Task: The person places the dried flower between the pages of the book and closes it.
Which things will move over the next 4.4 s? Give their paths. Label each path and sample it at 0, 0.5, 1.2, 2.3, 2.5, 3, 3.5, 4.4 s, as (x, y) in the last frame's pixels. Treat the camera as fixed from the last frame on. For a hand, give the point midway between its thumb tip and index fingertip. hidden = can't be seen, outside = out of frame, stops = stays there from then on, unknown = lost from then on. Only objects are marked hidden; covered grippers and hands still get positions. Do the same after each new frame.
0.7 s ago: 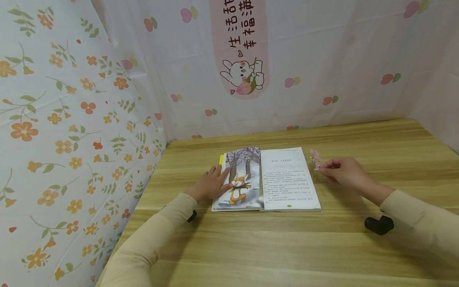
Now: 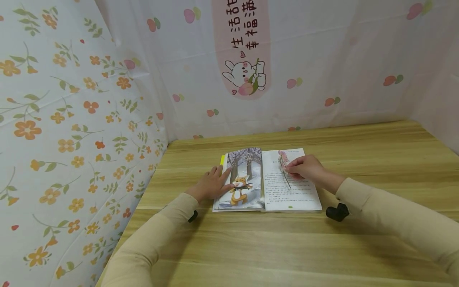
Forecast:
pink dried flower: (283, 165) (274, 174) (267, 178) stops
right hand: (290, 170) (280, 178) (272, 181) (299, 171) (302, 177) (307, 190) (308, 195) (309, 196)

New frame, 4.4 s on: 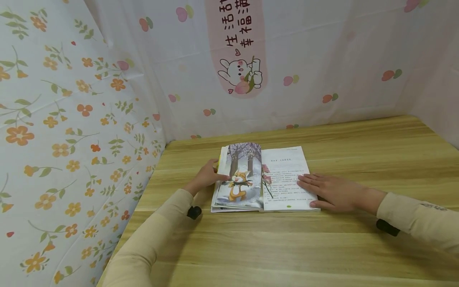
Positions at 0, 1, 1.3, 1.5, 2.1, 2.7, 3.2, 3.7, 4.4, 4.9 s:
book with yellow cover: (263, 178) (263, 178) (263, 178) (263, 178) (263, 178) (263, 177) (263, 176) (268, 174) (281, 174) (287, 172)
left hand: (226, 168) (225, 168) (224, 167) (224, 167) (222, 165) (223, 162) (229, 150) (249, 143) (284, 144) (290, 157)

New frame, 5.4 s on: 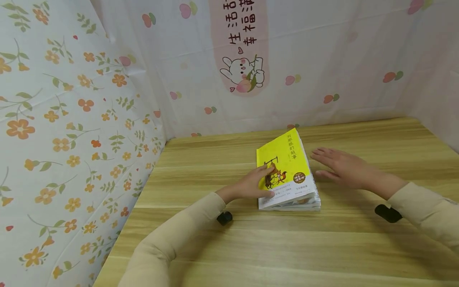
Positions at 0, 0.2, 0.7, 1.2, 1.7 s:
right hand: (317, 167) (306, 167) (296, 194) (297, 196) (298, 193)

